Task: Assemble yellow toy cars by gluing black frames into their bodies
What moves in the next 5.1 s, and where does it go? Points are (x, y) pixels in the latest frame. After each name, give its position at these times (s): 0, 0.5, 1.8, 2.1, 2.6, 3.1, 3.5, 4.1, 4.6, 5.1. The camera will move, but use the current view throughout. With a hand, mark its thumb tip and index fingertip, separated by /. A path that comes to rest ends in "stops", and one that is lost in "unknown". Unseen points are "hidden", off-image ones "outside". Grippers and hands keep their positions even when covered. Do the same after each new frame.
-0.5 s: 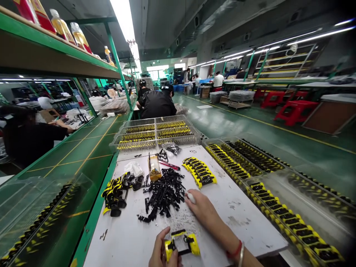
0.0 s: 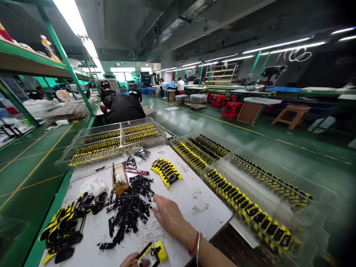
small white glue bottle: (155, 206) (171, 208) (174, 260) (171, 266) (175, 261) (168, 264) (170, 264) (164, 249) (159, 241) (158, 244)
black plastic frame piece: hidden (159, 210) (157, 255) (155, 258) (153, 258) (150, 259) (150, 260) (148, 258) stops
right hand: (155, 210)/(152, 205) (163, 214)/(159, 210) (180, 246)/(164, 255) (175, 250)/(166, 262) (168, 247)/(163, 252) (163, 250)/(158, 256) (162, 252)/(158, 257) (165, 245)/(158, 252) (158, 244)/(157, 246) (160, 244)/(156, 244)

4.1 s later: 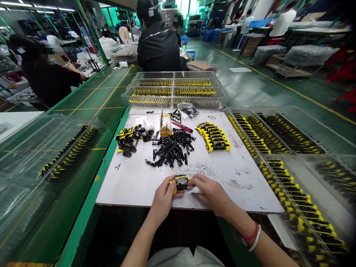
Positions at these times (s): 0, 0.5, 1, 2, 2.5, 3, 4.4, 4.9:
yellow toy car body: (181, 183) (182, 184) (181, 182) (185, 186) (185, 186) (186, 185) (183, 191) (179, 190)
small white glue bottle: (196, 191) (193, 183) (191, 185) (202, 183) (202, 182) (203, 182) (191, 178) (181, 173)
left hand: (176, 181)/(178, 176) (177, 179)/(180, 176) (177, 179)/(180, 176) (182, 187)/(180, 179) (183, 189)/(180, 180) (184, 188)/(178, 175) (183, 196)/(182, 185) (180, 203)/(177, 178)
right hand: (197, 189)/(191, 190) (192, 185)/(191, 186) (193, 186)/(190, 184) (192, 187)/(192, 185) (192, 189)/(192, 184) (194, 189)/(194, 183) (184, 177)/(187, 182) (179, 173)/(180, 177)

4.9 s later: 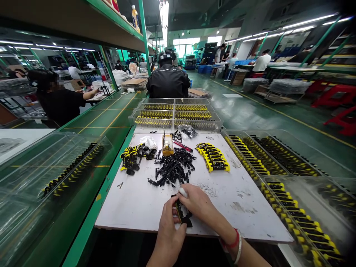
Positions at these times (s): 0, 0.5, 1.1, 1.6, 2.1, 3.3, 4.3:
yellow toy car body: (181, 211) (174, 199) stops
small white glue bottle: (183, 193) (192, 182) (196, 197) (194, 200) (193, 199) (202, 212) (205, 188)
left hand: (183, 227)/(179, 198) (176, 208)/(167, 193) stops
right hand: (181, 192)/(182, 197) (189, 185)/(187, 180) (189, 193)/(188, 190) (188, 196)/(186, 193) (187, 195)/(185, 192) (198, 208)/(195, 206) (206, 186)/(204, 183)

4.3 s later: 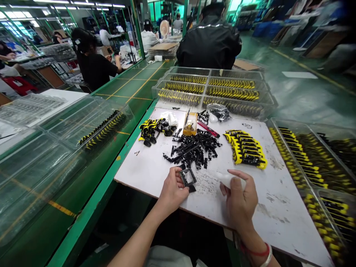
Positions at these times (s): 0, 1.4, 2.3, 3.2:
small white glue bottle: (228, 180) (218, 171) (224, 184) (234, 136)
black plastic frame piece: hidden (199, 164) (199, 178) (213, 131)
right hand: (230, 178)/(228, 174) (201, 162)/(202, 161) (206, 174)/(207, 174) (216, 127)/(218, 127)

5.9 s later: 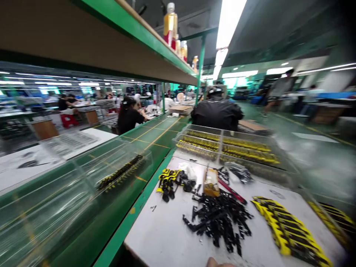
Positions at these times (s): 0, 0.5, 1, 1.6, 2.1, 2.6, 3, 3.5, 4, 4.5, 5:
yellow toy car body: hidden hidden hidden hidden hidden hidden (163, 189) (163, 191) (163, 193) (163, 196) (162, 197)

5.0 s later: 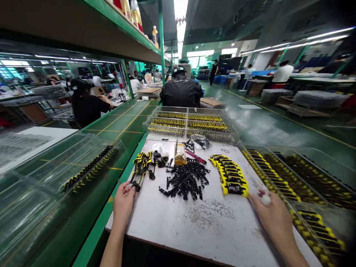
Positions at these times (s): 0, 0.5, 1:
small white glue bottle: (266, 200) (210, 210) (212, 221)
yellow toy car body: (137, 178) (175, 214) (197, 241)
left hand: (135, 185)/(131, 181) (178, 227)/(178, 216) (185, 242)/(185, 220)
right hand: (253, 193)/(258, 192) (196, 208)/(193, 197) (198, 227)/(194, 224)

